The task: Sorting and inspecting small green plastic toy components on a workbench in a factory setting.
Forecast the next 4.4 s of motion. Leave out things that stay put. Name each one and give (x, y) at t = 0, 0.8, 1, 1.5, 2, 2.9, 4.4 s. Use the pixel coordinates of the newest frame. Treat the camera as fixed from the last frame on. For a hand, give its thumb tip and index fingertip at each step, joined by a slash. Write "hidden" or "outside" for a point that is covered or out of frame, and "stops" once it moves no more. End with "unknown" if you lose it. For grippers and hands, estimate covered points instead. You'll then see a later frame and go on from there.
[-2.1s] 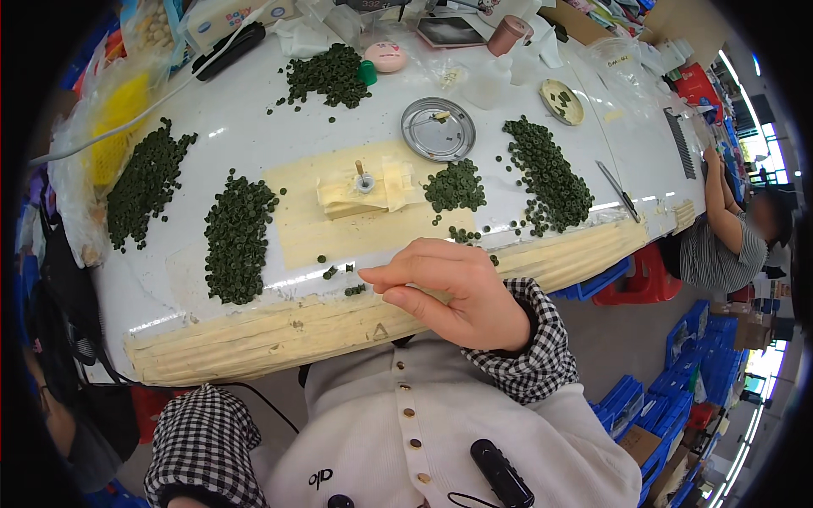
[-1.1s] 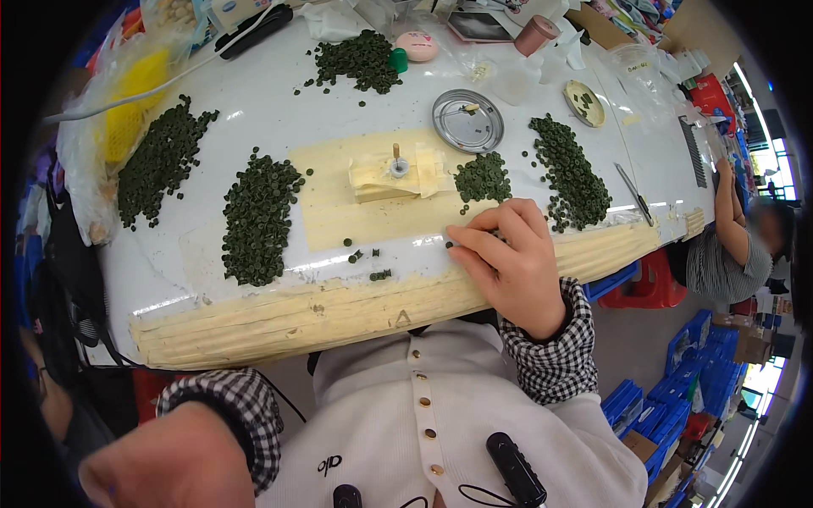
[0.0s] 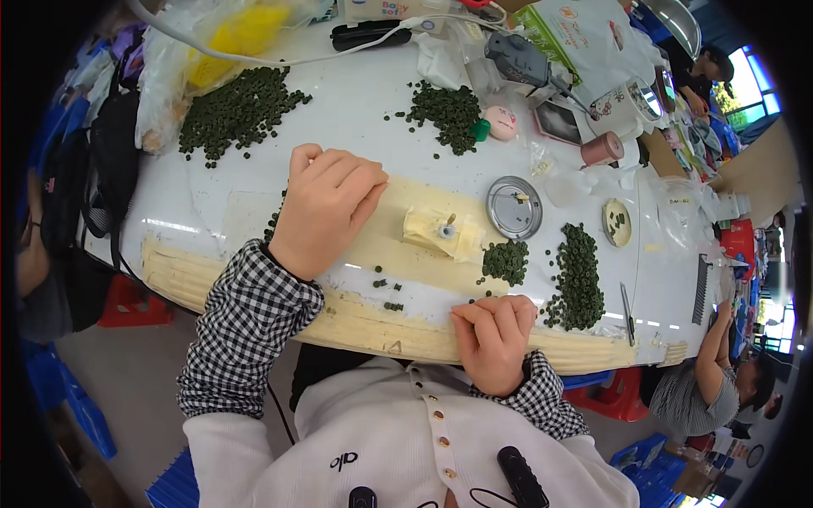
small green plastic wheel: hidden hidden hidden hidden (399, 252) (429, 287) (423, 273)
small green plastic disc: hidden hidden hidden hidden hidden (435, 288) (426, 274)
left hand: (374, 186)/(378, 179) (371, 169)/(371, 161) (373, 173)/(371, 164) (368, 242)/(370, 225) (387, 259)/(397, 239) (414, 296)/(425, 280) (404, 283)/(420, 265)
right hand: (459, 316)/(465, 308) (496, 300)/(500, 302) (494, 301)/(497, 304) (491, 307)/(498, 307) (482, 308)/(488, 304) (435, 296)/(445, 284) (432, 306)/(430, 273)

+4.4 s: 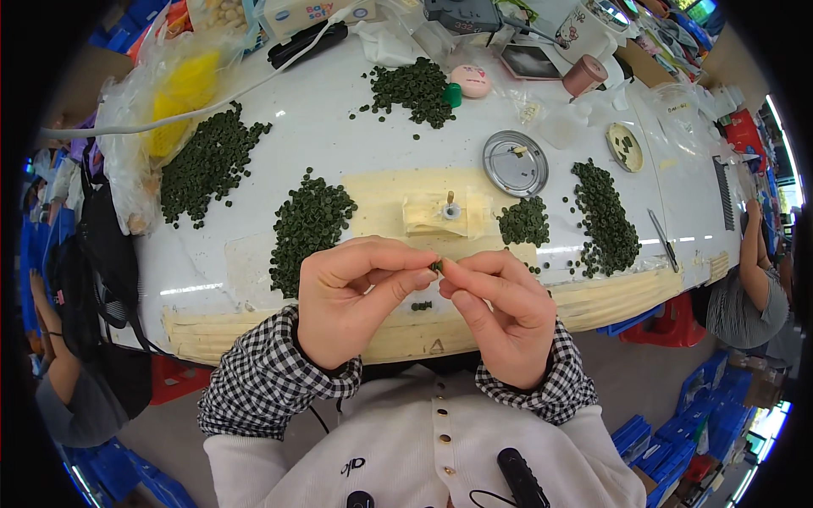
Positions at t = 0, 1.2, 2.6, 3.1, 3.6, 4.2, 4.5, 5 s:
thin needle applicator with tan handle: (450, 199) (450, 199) (457, 239) (447, 245) (458, 237) (453, 202) stops
small green plastic wheel: (436, 267) (434, 260) (430, 255) (429, 255) (428, 253) (427, 252) (424, 247) (430, 256)
small green plastic disc: (440, 267) (438, 260) (434, 255) (433, 254) (432, 253) (431, 252) (426, 247) (432, 256)
right hand: (455, 298)/(443, 265) (472, 271)/(468, 235) (468, 226)/(470, 213) (456, 235)/(458, 223) (485, 220)/(478, 209) (466, 200)/(475, 190) (475, 240)/(468, 206) (458, 295)/(436, 255)

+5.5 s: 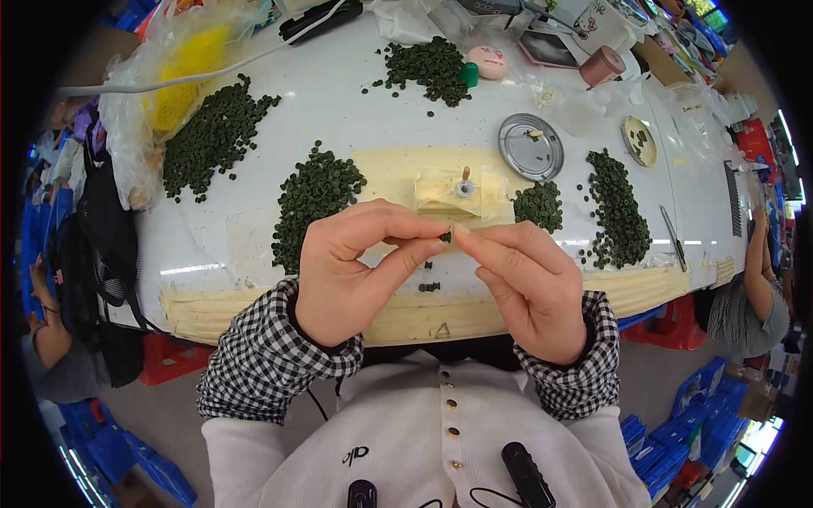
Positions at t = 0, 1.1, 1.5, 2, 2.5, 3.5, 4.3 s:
small green plastic wheel: (446, 236) (447, 272) stops
small green plastic disc: (448, 236) (449, 272) stops
small green plastic wheel: hidden hidden hidden hidden (290, 192) (447, 243) (455, 253)
small green plastic wheel: hidden hidden hidden hidden (303, 217) hidden (395, 257)
left hand: (425, 253)/(437, 236) (346, 202)/(354, 189) (345, 196)/(350, 191) (320, 175)/(321, 155) (275, 193)/(295, 181) (428, 249)/(448, 230) (439, 271)/(449, 244)
right hand: (484, 268)/(467, 226) (570, 252)/(570, 234) (568, 252)/(570, 242) (570, 250)/(573, 241) (554, 256)/(556, 244) (497, 256)/(478, 238) (482, 257)/(467, 245)

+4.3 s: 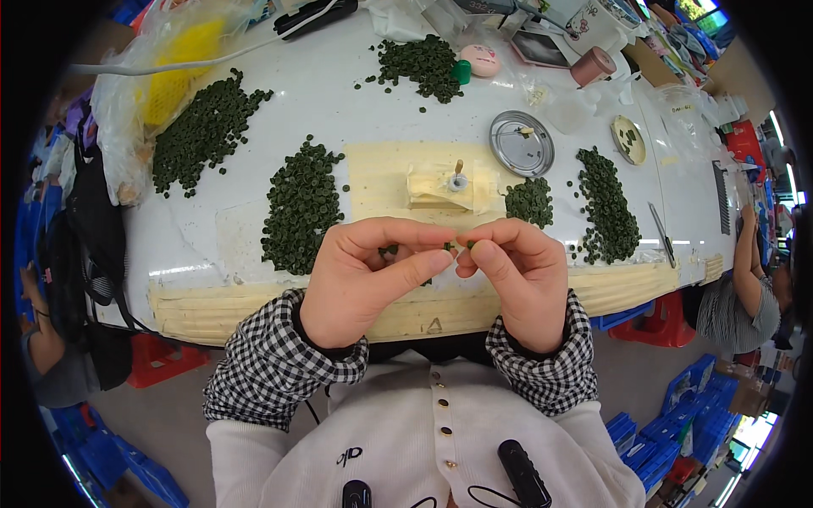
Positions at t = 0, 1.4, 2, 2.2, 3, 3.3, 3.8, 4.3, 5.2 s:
thin needle applicator with tan handle: (459, 169) (459, 169) (459, 169) (459, 169) (459, 169) (459, 169) (456, 226) (454, 225) (460, 168)
small green plastic wheel: (448, 246) (440, 235) (439, 236) (439, 238) (437, 235) (436, 232) (437, 235) (437, 235) (431, 230)
small green plastic disc: (471, 245) (445, 235) (443, 236) (442, 238) (441, 235) (440, 232) (441, 235) (441, 235) (435, 230)
left hand: (432, 264)/(442, 237) (429, 247)/(433, 227) (422, 248)/(432, 226) (423, 252)/(432, 230) (419, 249)/(425, 231) (418, 248)/(424, 229) (425, 248)/(430, 225) (420, 249)/(426, 229) (413, 248)/(419, 226)
right hand: (476, 250)/(460, 238) (452, 263)/(450, 220) (454, 271)/(446, 231) (454, 272)/(444, 234) (489, 188)/(495, 166) (481, 165)/(485, 150) (470, 204)/(471, 197) (465, 202)/(470, 197) (464, 264)/(443, 229)

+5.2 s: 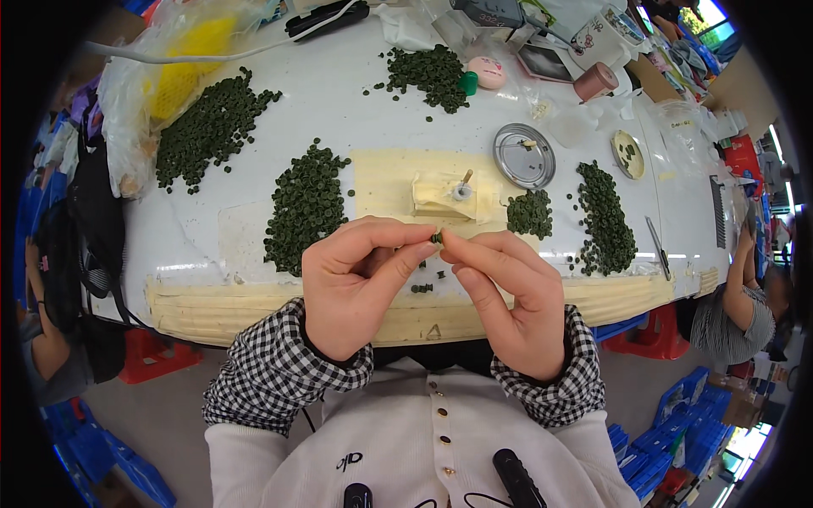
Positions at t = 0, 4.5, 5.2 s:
left hand: (417, 255)/(423, 233) (398, 239)/(411, 226) (373, 225)/(417, 233)

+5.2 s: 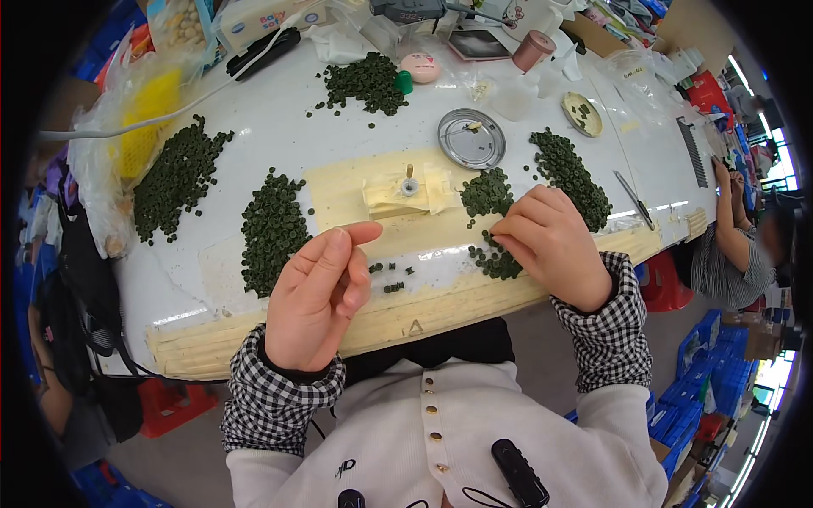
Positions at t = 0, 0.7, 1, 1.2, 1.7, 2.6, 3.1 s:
small green plastic wheel: hidden (387, 246) (390, 248) (394, 249) (399, 252) stops
left hand: (330, 237)/(373, 236) (371, 247)/(395, 229) (372, 251)/(391, 231) (376, 252)/(393, 233) (388, 261)/(398, 240) stops
right hand: (506, 239)/(506, 233) (429, 265)/(427, 251) (423, 260)/(414, 246) (424, 258)/(415, 245) (434, 257)/(430, 239) (418, 252)/(418, 239) (414, 254)/(416, 240)

